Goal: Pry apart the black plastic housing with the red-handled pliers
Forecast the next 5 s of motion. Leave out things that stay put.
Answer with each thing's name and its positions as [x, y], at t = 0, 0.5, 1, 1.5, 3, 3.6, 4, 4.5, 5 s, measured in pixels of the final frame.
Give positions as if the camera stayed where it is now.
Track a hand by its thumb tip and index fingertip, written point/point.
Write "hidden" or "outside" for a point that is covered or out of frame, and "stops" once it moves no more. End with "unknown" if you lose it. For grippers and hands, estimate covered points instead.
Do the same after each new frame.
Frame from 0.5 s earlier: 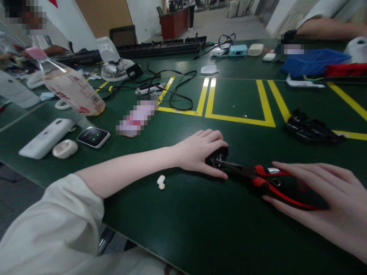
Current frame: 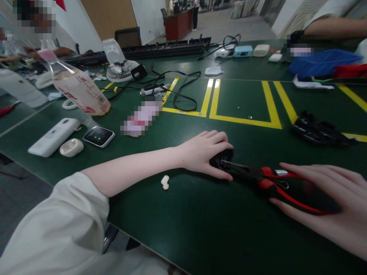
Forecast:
right hand: [280, 194]/[283, 166] [282, 197]/[282, 166] [284, 196]/[284, 166] [285, 198]/[286, 166] [283, 198]/[285, 168] [282, 196]/[285, 163] [278, 201]/[280, 168] [277, 201]/[276, 170] [280, 199]/[277, 168]

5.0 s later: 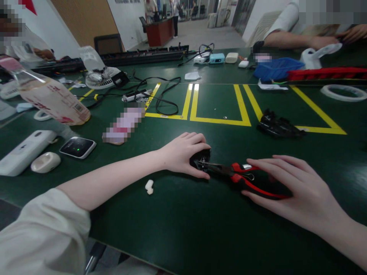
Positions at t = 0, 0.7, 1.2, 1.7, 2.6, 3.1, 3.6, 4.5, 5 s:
right hand: [249, 187]/[244, 160] [249, 188]/[247, 159] [251, 187]/[249, 156] [253, 186]/[250, 155] [250, 186]/[247, 157] [250, 188]/[248, 158] [251, 188]/[250, 157] stops

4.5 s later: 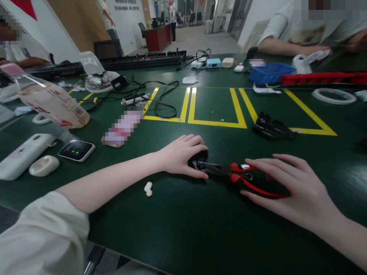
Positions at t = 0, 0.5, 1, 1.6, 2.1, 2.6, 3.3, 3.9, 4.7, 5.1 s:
left hand: [206, 178]/[209, 151] [206, 178]/[208, 151] [206, 179]/[209, 150] [206, 181]/[208, 148] [207, 178]/[208, 150] [207, 179]/[213, 142] [201, 170]/[213, 153] [206, 174]/[200, 161] [206, 176]/[200, 163] [205, 178]/[200, 163]
right hand: [248, 189]/[246, 158] [247, 189]/[246, 158] [244, 193]/[243, 163] [243, 191]/[242, 165] [244, 189]/[243, 160] [245, 190]/[244, 159] [249, 185]/[248, 155] [250, 186]/[248, 156] [247, 191]/[245, 160] [249, 188]/[248, 157]

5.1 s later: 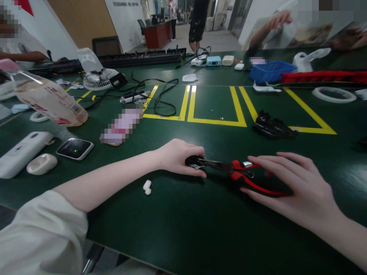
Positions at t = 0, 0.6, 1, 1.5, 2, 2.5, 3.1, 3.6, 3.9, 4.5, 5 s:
left hand: [204, 176]/[200, 162] [204, 172]/[206, 155] [203, 175]/[206, 158] [204, 174]/[204, 159] [204, 175]/[205, 159] [203, 173]/[207, 157] [204, 174]/[207, 157] [204, 174]/[201, 162] stops

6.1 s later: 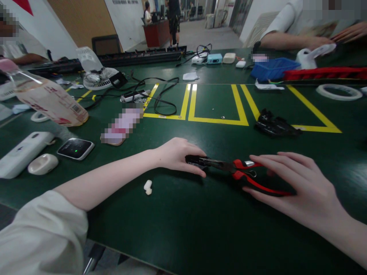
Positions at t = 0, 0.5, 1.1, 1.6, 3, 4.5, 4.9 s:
left hand: [204, 178]/[205, 161] [205, 176]/[205, 161] [207, 175]/[203, 160] [207, 175]/[204, 159] [203, 177]/[211, 148] [204, 188]/[213, 154] [206, 187]/[209, 154]
right hand: [250, 186]/[248, 157] [249, 185]/[247, 158] [250, 186]/[253, 152] [251, 184]/[251, 154] [253, 181]/[255, 153] [253, 184]/[254, 156] [252, 183]/[255, 156]

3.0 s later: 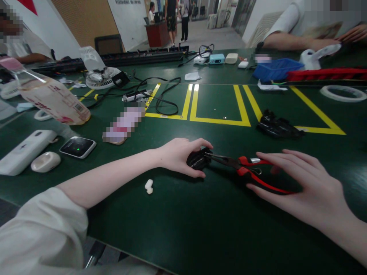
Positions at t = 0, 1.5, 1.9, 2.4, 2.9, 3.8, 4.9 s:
black plastic housing: [199, 159] [200, 164] [201, 165] [200, 166] [200, 166] [200, 163] [201, 162]
left hand: [204, 177]/[212, 148] [206, 188]/[214, 154] [207, 187]/[211, 155] [208, 187]/[208, 156] [206, 189]/[212, 156] [207, 185]/[212, 156] [206, 183]/[215, 152]

